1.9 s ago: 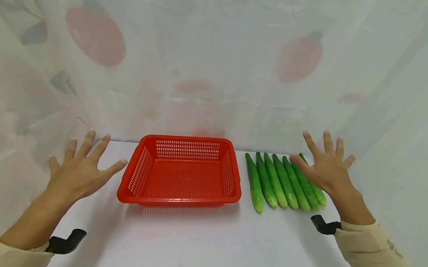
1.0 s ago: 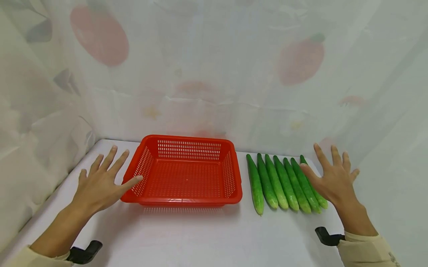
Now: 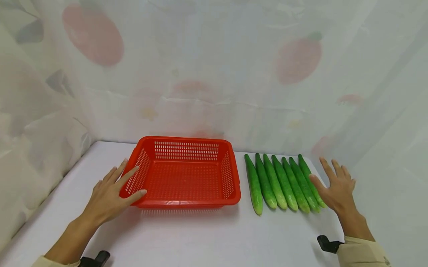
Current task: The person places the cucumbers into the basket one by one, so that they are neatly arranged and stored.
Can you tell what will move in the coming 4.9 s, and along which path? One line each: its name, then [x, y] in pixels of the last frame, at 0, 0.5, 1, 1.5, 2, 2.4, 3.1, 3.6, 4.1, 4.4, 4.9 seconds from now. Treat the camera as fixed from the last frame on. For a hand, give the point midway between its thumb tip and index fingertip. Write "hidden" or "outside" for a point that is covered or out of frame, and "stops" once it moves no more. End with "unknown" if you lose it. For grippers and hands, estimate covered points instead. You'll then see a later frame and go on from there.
green cucumber: [310, 180] [310, 180] [310, 180] [310, 180] [309, 179] [311, 179] [318, 175] [319, 169] [312, 163] [307, 159] [294, 153]
right hand: [314, 167] [317, 174] [319, 179] [318, 185] [316, 191] [322, 192] [332, 189] [334, 184] [330, 179] [327, 174] [318, 168]

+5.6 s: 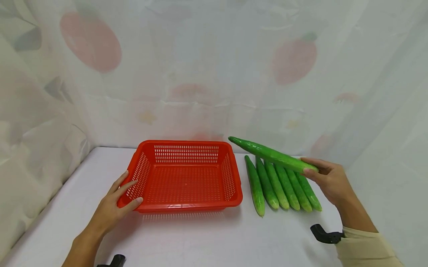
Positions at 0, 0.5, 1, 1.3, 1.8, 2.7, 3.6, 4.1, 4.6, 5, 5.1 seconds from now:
green cucumber: [273, 155] [251, 159] [230, 166] [221, 172] [204, 182] [186, 193] [182, 199] stops
right hand: [299, 166] [277, 166] [257, 170] [247, 173] [228, 181] [205, 187] [199, 193] [196, 198] [195, 191] [199, 185] [203, 183]

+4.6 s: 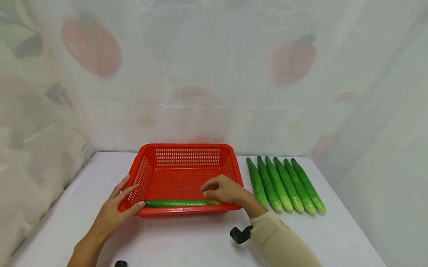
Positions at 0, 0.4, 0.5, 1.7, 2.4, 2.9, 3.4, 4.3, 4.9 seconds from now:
right hand: [197, 194] [201, 188] [205, 186] [267, 175] [295, 174] [307, 176] [313, 180] [312, 193] [313, 194]

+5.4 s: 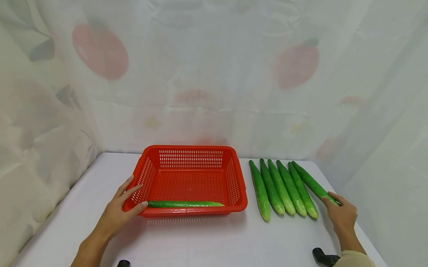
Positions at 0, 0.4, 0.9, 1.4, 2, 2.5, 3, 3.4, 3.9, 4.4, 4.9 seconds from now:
green cucumber: [316, 185] [319, 183] [314, 174] [303, 164] [289, 160] [271, 161] [252, 162] [235, 164] [219, 170] [205, 173] [194, 178]
right hand: [325, 195] [329, 193] [326, 187] [320, 180] [310, 175] [295, 173] [277, 171] [261, 170] [241, 172] [225, 173] [211, 177]

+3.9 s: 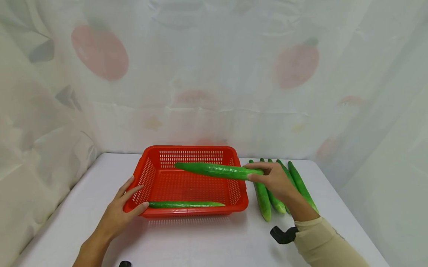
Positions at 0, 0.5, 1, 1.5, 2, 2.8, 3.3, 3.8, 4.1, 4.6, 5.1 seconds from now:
green cucumber: [219, 171] [205, 174] [194, 179] [187, 186] [186, 194] stops
right hand: [242, 172] [226, 174] [211, 178] [203, 183] [204, 187] [203, 185] [208, 179] [224, 176] [238, 177] [273, 177] [295, 181]

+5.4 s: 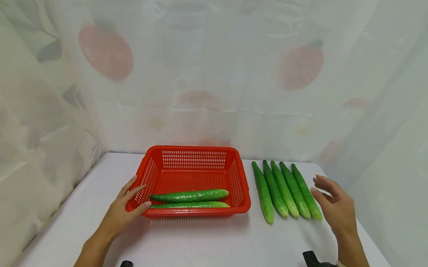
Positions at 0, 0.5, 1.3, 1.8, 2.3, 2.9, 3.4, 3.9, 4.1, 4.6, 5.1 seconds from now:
green cucumber: [306, 192] [306, 192] [306, 192] [307, 190] [311, 192] [316, 186] [310, 173] [300, 164] [294, 160] [279, 154] [260, 149]
right hand: [311, 184] [320, 188] [313, 201] [313, 204] [321, 204] [329, 200] [326, 189] [320, 180] [315, 177] [303, 167] [286, 160]

